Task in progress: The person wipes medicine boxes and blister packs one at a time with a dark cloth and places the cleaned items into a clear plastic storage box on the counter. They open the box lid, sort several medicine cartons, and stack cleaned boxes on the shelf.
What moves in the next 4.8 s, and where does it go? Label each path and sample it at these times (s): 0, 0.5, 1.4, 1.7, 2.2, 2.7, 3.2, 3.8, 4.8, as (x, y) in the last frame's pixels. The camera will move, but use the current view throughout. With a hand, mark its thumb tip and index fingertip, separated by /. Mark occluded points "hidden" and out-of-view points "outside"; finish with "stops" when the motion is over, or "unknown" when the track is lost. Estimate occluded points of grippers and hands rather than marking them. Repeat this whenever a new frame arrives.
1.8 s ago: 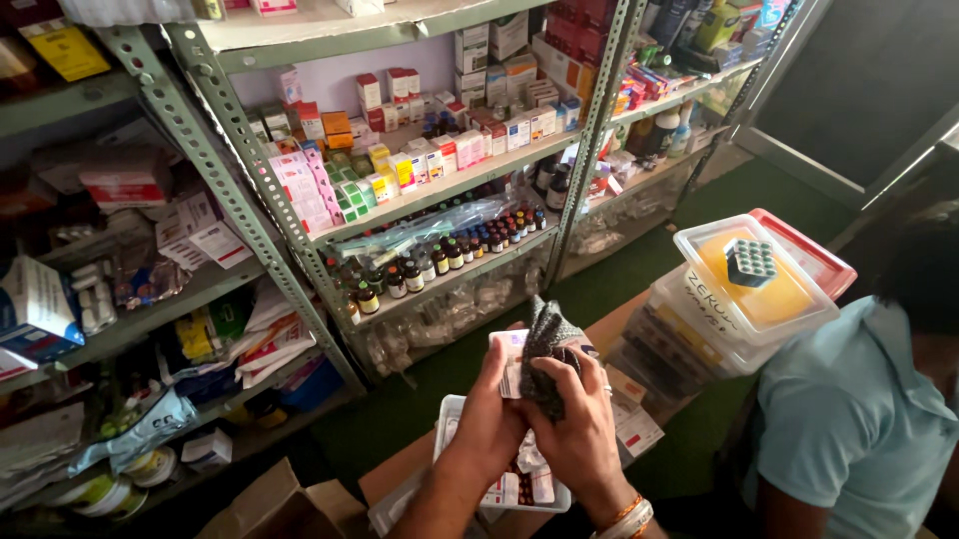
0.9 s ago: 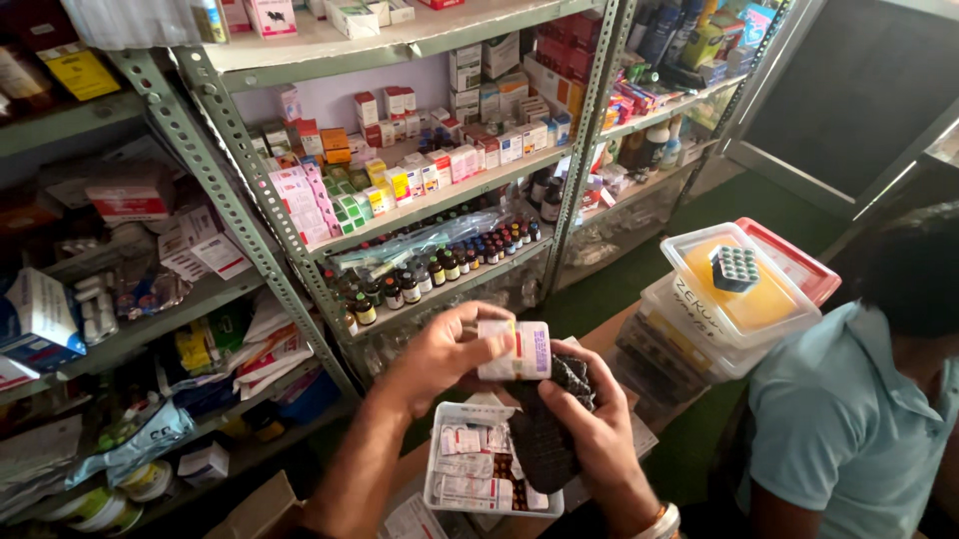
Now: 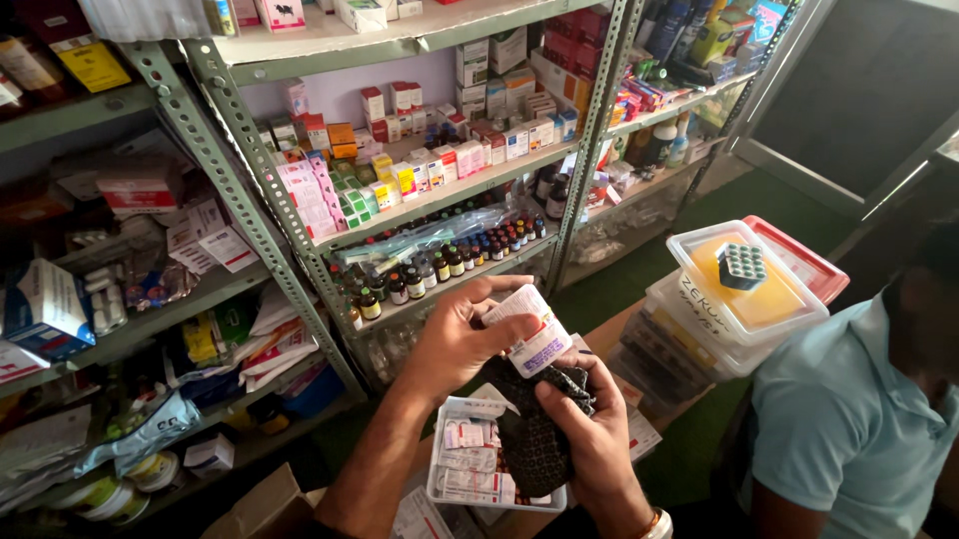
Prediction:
dark patterned cloth: (536, 428) (535, 430) (562, 426) (581, 415) (606, 401) (631, 399) (652, 402) (661, 412) (822, 346)
stack of green capsule blister packs: (527, 331) (527, 334) (556, 328) (576, 318) (601, 305) (629, 304) (651, 309) (660, 312) (802, 304)
left hand: (531, 324)/(532, 287) (530, 328)/(534, 290) (560, 320)/(557, 285) (579, 310)/(575, 277) (605, 299)/(598, 266) (633, 296)/(626, 266) (653, 302)/(647, 271) (664, 304)/(654, 274) (676, 319)/(663, 292)
right hand: (545, 388)/(555, 365) (546, 391)/(556, 370) (574, 383)/(583, 364) (590, 374)/(600, 355) (615, 359)/(621, 340) (642, 358)/(647, 342) (659, 362)/(665, 348) (668, 367)/(673, 351) (797, 341)/(823, 329)

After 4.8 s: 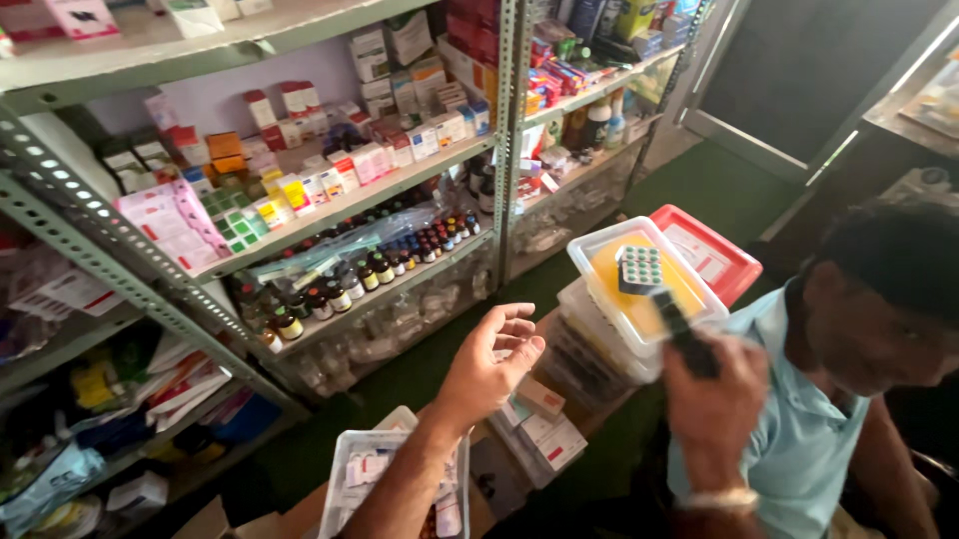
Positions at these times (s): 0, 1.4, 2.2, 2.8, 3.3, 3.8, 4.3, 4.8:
dark patterned cloth: (695, 356) (475, 461) (466, 462) (459, 476) (481, 454) (472, 432) (480, 417) (521, 404)
stack of green capsule blister packs: (671, 314) (695, 298) stops
small green capsule blister strip: hidden hidden (396, 439) (430, 422) (454, 400) (431, 381) (435, 408) (453, 391)
left hand: (540, 342)/(533, 309) (368, 460)/(372, 457) (395, 460)/(398, 414) (429, 446)/(425, 395) (449, 437)/(441, 394) (405, 388)/(442, 393) (444, 427)/(446, 377) (459, 425)/(441, 372)
right hand: (671, 352)/(696, 337) (467, 418)/(468, 409) (471, 429)/(463, 411) (453, 431)/(449, 391) (504, 418)/(487, 383) (479, 449)/(463, 433) (504, 404)/(500, 380) (514, 376)/(529, 357)

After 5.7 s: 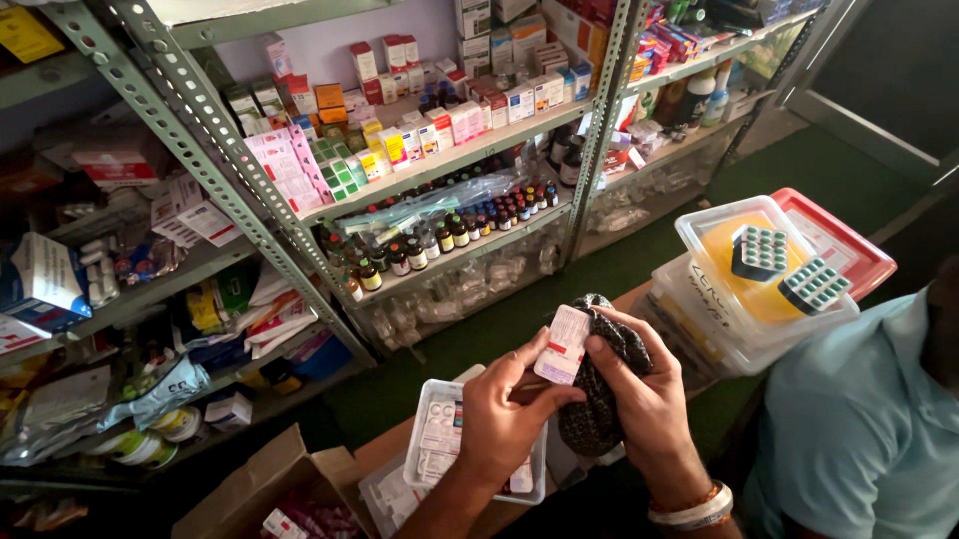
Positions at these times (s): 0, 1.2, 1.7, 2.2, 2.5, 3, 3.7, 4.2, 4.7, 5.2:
dark patterned cloth: (602, 382) (614, 389) (604, 388) (592, 408) (624, 441) (725, 312) (584, 400) (605, 422) (600, 416) (585, 415)
small green capsule blister strip: (563, 344) (583, 353) (563, 340) (561, 359) (590, 361) (783, 250) (771, 246) stops
left hand: (571, 391)/(547, 330) (587, 396)/(562, 336) (568, 382)/(541, 327) (520, 346)/(544, 372) (546, 331)/(563, 368) (541, 352)/(553, 357) (445, 425)/(452, 409) (467, 437)/(479, 426) (467, 430)/(472, 424) (458, 442)/(469, 422)
right hand: (595, 343)/(594, 314) (610, 347)/(605, 318) (630, 347)/(615, 335) (591, 364)/(587, 350) (613, 380)/(605, 383) (782, 256)/(757, 243) (613, 358)/(592, 359) (631, 383)/(600, 382) (627, 377)/(599, 374) (608, 376)/(585, 370)

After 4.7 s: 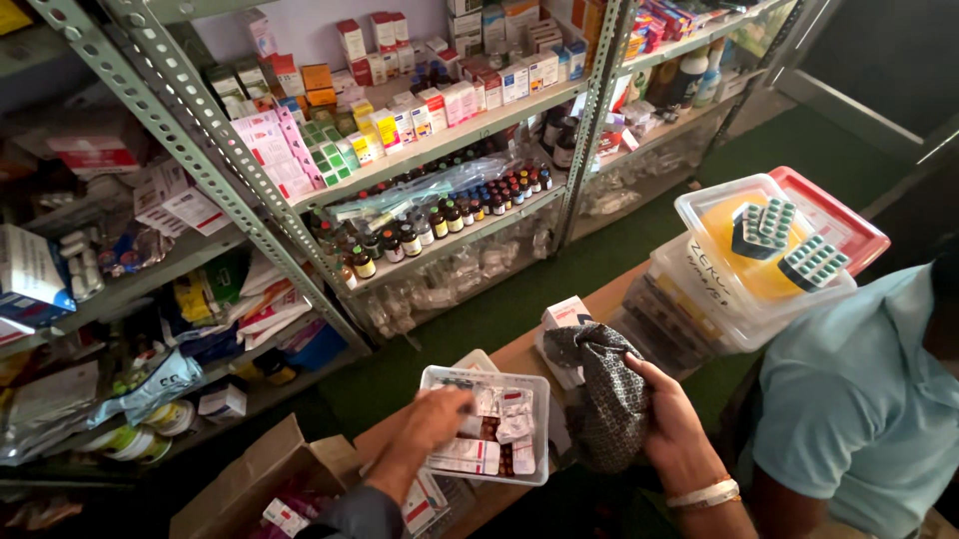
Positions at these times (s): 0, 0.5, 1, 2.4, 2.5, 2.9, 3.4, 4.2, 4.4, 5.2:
dark patterned cloth: (604, 395) (589, 394) (550, 377) (525, 376) (542, 384) (540, 407) (559, 399) (585, 400) (584, 404) (561, 418)
white tablet blister strip: hidden hidden (470, 377) (476, 320) (497, 320) (524, 315) (546, 297) (550, 331) (544, 329) (549, 315)
left hand: (468, 414)/(472, 408) (459, 426)/(470, 406) (472, 365)/(492, 368) (454, 276)/(477, 296) (470, 276)/(488, 284) (513, 285)/(527, 280) (517, 306)/(526, 289) (500, 327)/(493, 306) (491, 330)/(488, 320) (507, 262)/(496, 256)
right hand: (630, 355)/(602, 353) (612, 354)/(588, 349) (564, 372)/(565, 324) (526, 379)/(527, 370) (536, 363)/(541, 359) (536, 367)/(528, 362) (561, 363)/(557, 333) (603, 336)/(591, 338) (602, 339)/(589, 339) (566, 371)/(549, 355)

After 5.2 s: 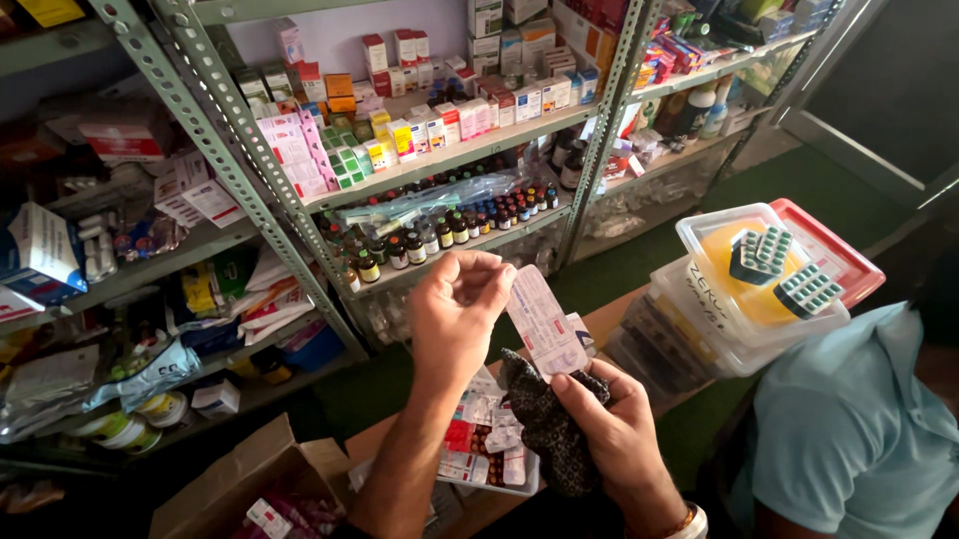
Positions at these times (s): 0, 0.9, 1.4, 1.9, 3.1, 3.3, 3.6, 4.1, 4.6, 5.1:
dark patterned cloth: (551, 425) (552, 424) (561, 423) (587, 396) (604, 422) (595, 421) (607, 424) (565, 437) (609, 387) (619, 385)
white tablet blister strip: (545, 322) (546, 324) (543, 323) (567, 343) (763, 322) stops
long blister strip with red label: (465, 436) (465, 436) (465, 436) (465, 436) (465, 436) (479, 431) (489, 426) (499, 379) (542, 314) (551, 248)
left hand: (509, 271)/(499, 265) (511, 273)/(503, 269) (517, 312)/(511, 285) (526, 318)/(515, 301) (466, 411)/(460, 396) (505, 446)/(483, 426) (511, 448)/(502, 423) (484, 395)/(484, 378) (499, 332)/(508, 326) (523, 315)/(519, 313)
right hand: (559, 380)/(544, 364) (558, 383)/(545, 364) (557, 373)/(554, 364) (589, 370)/(593, 356) (636, 372)/(626, 366) (620, 394)/(610, 373) (630, 399)/(624, 377) (550, 399)/(541, 389) (600, 332)/(594, 341) (615, 310)/(595, 316)

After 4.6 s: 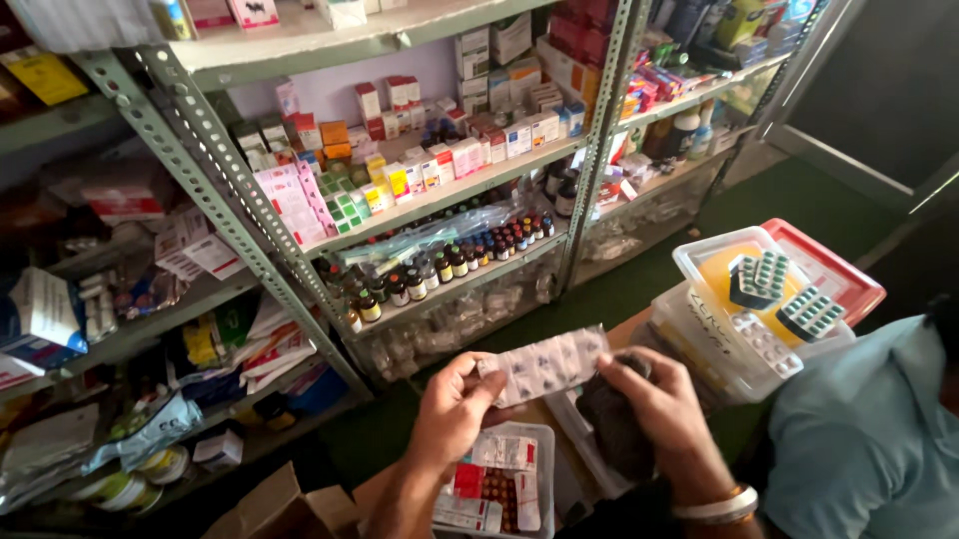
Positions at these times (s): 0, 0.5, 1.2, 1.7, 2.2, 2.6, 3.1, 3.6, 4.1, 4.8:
dark patterned cloth: (617, 422) (627, 422) (667, 418) (684, 413) (692, 420) (696, 425) (692, 404) (673, 445) (689, 449) (798, 463)
long blister strip with red label: (545, 367) (547, 301) (596, 339) (641, 347) (647, 355) (653, 359) (666, 358) (639, 359) (676, 340) (750, 252)
left hand: (503, 372)/(511, 365) (526, 354)/(522, 351) (520, 340)/(523, 343) (532, 351)/(548, 361) (542, 359)/(559, 369) (544, 362)/(560, 374) (565, 381)/(577, 367) (611, 435)/(622, 415) (624, 371)/(617, 355) (702, 246)/(692, 249)
right hand: (604, 366)/(599, 375) (618, 345)/(598, 351) (658, 351)/(651, 355) (694, 346)/(684, 347) (702, 347)/(696, 343) (704, 353)/(701, 351) (720, 344)/(692, 355) (650, 383)/(643, 382) (683, 384)/(672, 384) (790, 433)/(761, 404)

